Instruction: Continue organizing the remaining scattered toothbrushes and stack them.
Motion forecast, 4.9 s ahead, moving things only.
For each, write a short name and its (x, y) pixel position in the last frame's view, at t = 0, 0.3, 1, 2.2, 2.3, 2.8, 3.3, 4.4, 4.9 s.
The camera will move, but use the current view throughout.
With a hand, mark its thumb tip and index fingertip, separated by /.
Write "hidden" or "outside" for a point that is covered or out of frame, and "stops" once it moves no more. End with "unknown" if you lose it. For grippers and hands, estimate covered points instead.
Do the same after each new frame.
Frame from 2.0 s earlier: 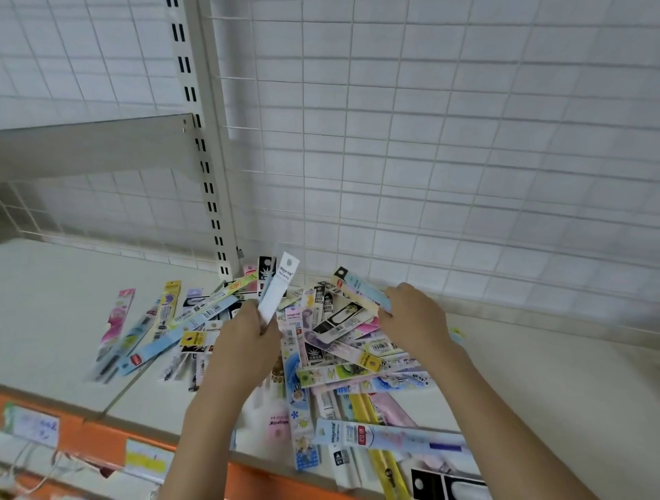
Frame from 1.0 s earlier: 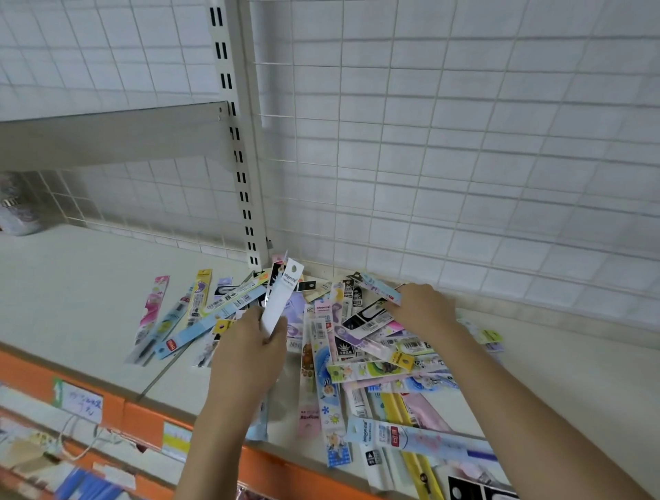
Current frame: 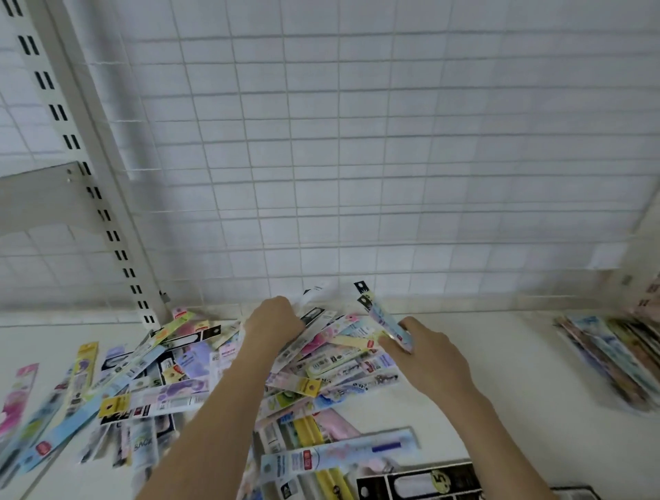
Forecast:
bundle of white, black and pink toothbrush packs: (299, 309) (305, 316) (268, 293) (298, 295) (283, 286) (206, 308) (195, 324) (214, 332) (217, 341)
bundle of blue and yellow toothbrush packs: (387, 321) (386, 324) (367, 324) (390, 312) (387, 311) (316, 305) (313, 306) (399, 316) (354, 334)
left hand: (295, 324)/(287, 326) (286, 330)/(287, 332) (263, 319)/(255, 316) (289, 308)/(285, 318) (277, 305)/(276, 306) (222, 326)/(226, 332) (212, 341)/(217, 340) (230, 348)/(233, 357) (237, 355)/(230, 379)
right hand: (381, 332)/(397, 338) (390, 341)/(403, 357) (371, 341)/(378, 345) (398, 331)/(403, 343) (394, 328)/(399, 340) (327, 323)/(328, 324) (319, 335)/(328, 334) (391, 338)/(398, 341) (340, 345)/(361, 363)

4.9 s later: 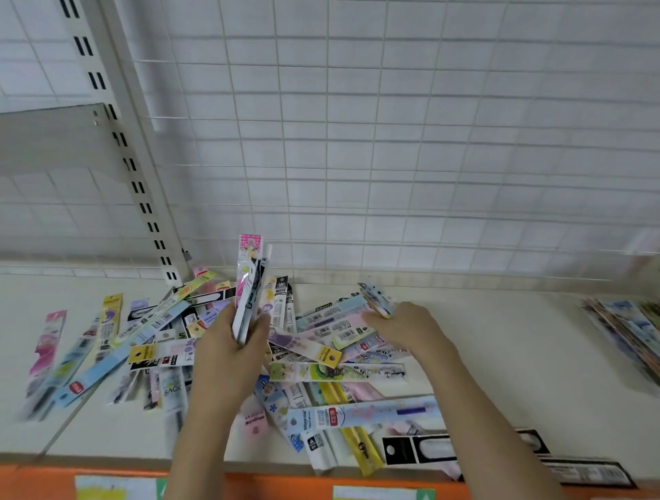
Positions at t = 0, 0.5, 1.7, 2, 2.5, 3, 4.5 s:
bundle of white, black and pink toothbrush packs: (247, 296) (265, 303) (279, 277) (217, 290) (223, 321) (248, 325) (222, 316)
bundle of blue and yellow toothbrush packs: (378, 302) (399, 291) (362, 329) (326, 362) (365, 327) (374, 330) (340, 333)
left hand: (267, 312)/(260, 334) (260, 340)/(257, 331) (271, 287)/(266, 303) (216, 305)/(216, 311) (228, 339)/(219, 347) (255, 346)/(230, 354) (227, 343)/(207, 369)
right hand: (364, 312)/(384, 331) (392, 314)/(400, 323) (352, 350)/(368, 355) (318, 385)/(338, 378) (370, 336)/(370, 315) (369, 341)/(379, 321) (341, 346)/(346, 334)

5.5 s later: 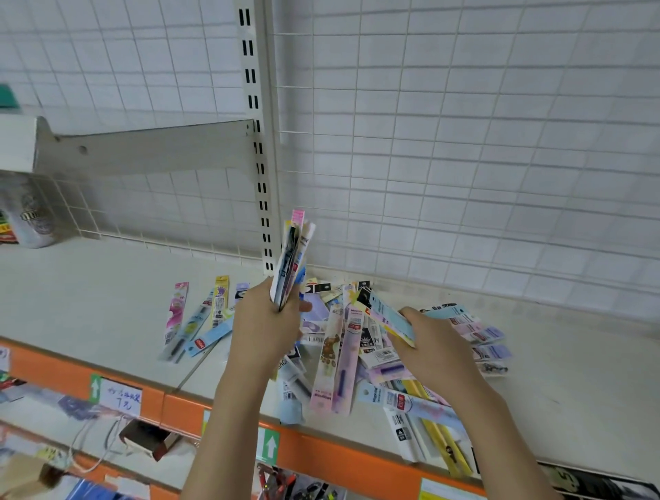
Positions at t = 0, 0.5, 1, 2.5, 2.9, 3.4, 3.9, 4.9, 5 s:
bundle of white, black and pink toothbrush packs: (289, 268) (299, 271) (299, 285) (266, 270) (297, 278) (357, 273) (382, 287) (346, 255) (339, 255)
bundle of blue and yellow toothbrush packs: (388, 318) (386, 318) (384, 317) (354, 294) (407, 255) (457, 283) (494, 319) (458, 293) (453, 289)
left hand: (293, 283)/(305, 292) (306, 277)/(300, 304) (306, 307)/(289, 304) (290, 288)/(281, 296) (307, 293)/(314, 297) (360, 296)/(351, 301) (388, 308)/(363, 311) (366, 252)/(360, 259) (358, 251)/(356, 258)
right hand: (390, 331)/(396, 329) (389, 330)/(392, 327) (390, 332)/(393, 331) (356, 312)/(367, 321) (399, 266)/(401, 275) (447, 293)/(454, 305) (489, 332)/(491, 333) (454, 305)/(456, 306) (446, 302)/(452, 307)

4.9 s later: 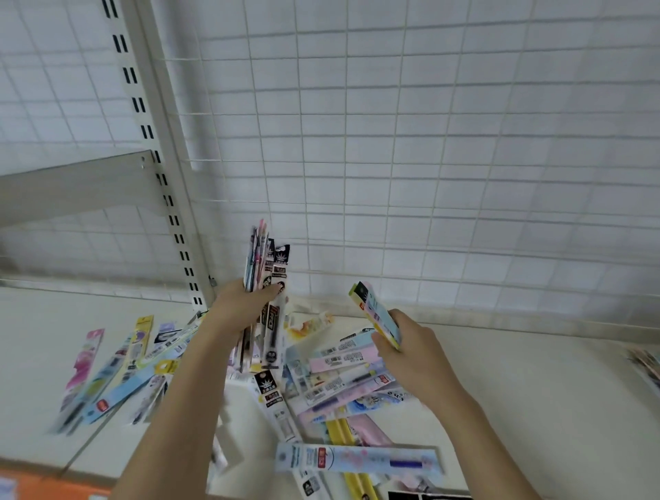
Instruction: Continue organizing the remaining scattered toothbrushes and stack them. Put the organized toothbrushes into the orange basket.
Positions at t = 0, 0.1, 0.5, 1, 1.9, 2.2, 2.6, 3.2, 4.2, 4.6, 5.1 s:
bundle of white, black and pink toothbrush packs: (259, 289) (250, 289) (211, 304) (175, 324) (190, 326) (169, 327) (141, 335) (211, 304) (563, 349) (596, 350) (538, 352)
bundle of blue and yellow toothbrush packs: (377, 316) (372, 313) (334, 311) (295, 324) (314, 309) (287, 303) (269, 322) (392, 250) outside outside (648, 349)
left hand: (281, 283)/(275, 292) (271, 284)/(269, 291) (234, 308)/(232, 312) (208, 307)/(203, 321) (218, 310)/(218, 323) (198, 310)/(199, 325) (171, 315)/(174, 326) (241, 295)/(242, 310) (581, 348)/(596, 354) (624, 358)/(619, 357) (562, 366)/(558, 382)
right hand: (374, 331)/(377, 331) (366, 328)/(372, 332) (335, 328)/(345, 336) (286, 343)/(312, 348) (297, 329)/(303, 330) (287, 323)/(298, 330) (271, 345)/(284, 345) (375, 257)/(381, 275) outside outside outside/(641, 399)

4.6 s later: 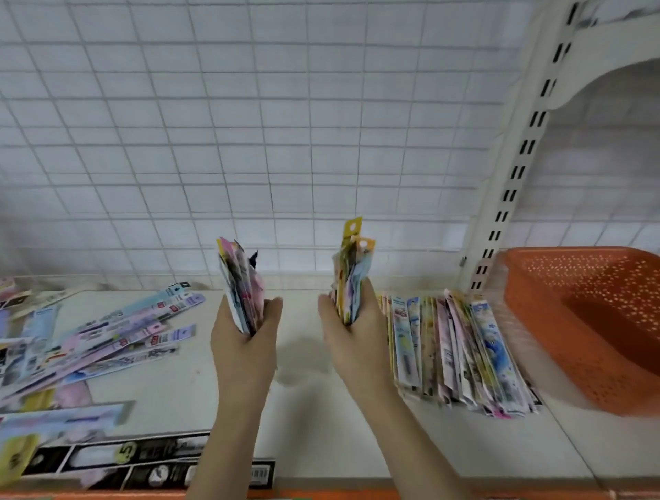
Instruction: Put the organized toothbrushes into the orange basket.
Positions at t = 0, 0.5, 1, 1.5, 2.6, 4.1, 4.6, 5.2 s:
bundle of white, black and pink toothbrush packs: (243, 294) (241, 303) (368, 302) (400, 335) hidden hidden hidden hidden
bundle of blue and yellow toothbrush packs: (351, 283) (330, 291) (451, 313) (457, 333) hidden hidden hidden hidden
bunch of lavender, pink and blue toothbrush packs: hidden hidden hidden hidden (96, 325) (109, 326) (97, 327) (105, 291)
left hand: (274, 299)/(267, 299) (265, 313)/(261, 328) (387, 311)/(372, 313) (428, 327)/(379, 302) (108, 343)/(114, 356) (97, 347)/(80, 359) (81, 357)/(85, 335) (89, 298)/(69, 313)
right hand: (319, 297)/(324, 295) (323, 322)/(328, 334) (436, 337)/(437, 330) (435, 321)/(463, 304) (234, 359)/(228, 362) (230, 355)/(224, 358) (186, 337)/(187, 339) (166, 331)/(167, 335)

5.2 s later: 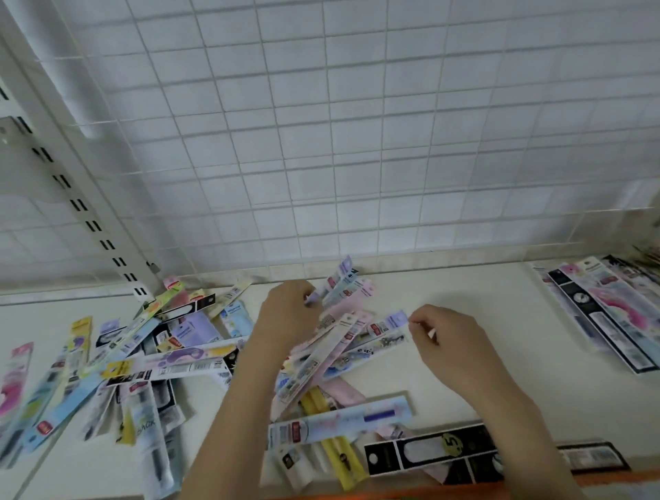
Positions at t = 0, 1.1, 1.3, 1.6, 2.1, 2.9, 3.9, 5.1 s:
bunch of lavender, pink and blue toothbrush packs: (330, 286) (272, 300) (300, 285) (325, 281) (336, 294) (302, 281) (284, 292) (233, 290)
small bunch of pink toothbrush packs: (320, 361) (383, 344) (418, 329) (453, 303) (450, 301) (437, 307) (422, 281) (344, 334)
left hand: (309, 294)/(305, 311) (272, 311)/(254, 330) (296, 298)/(283, 313) (316, 289)/(308, 300) (328, 306)/(307, 310) (305, 286)/(312, 295) (286, 320)/(272, 327) (227, 314)/(217, 332)
right hand: (414, 321)/(408, 325) (375, 329)/(377, 322) (413, 326)/(411, 306) (453, 312)/(464, 282) (438, 298)/(442, 319) (427, 308)/(433, 320) (422, 292)/(419, 295) (347, 346)/(364, 344)

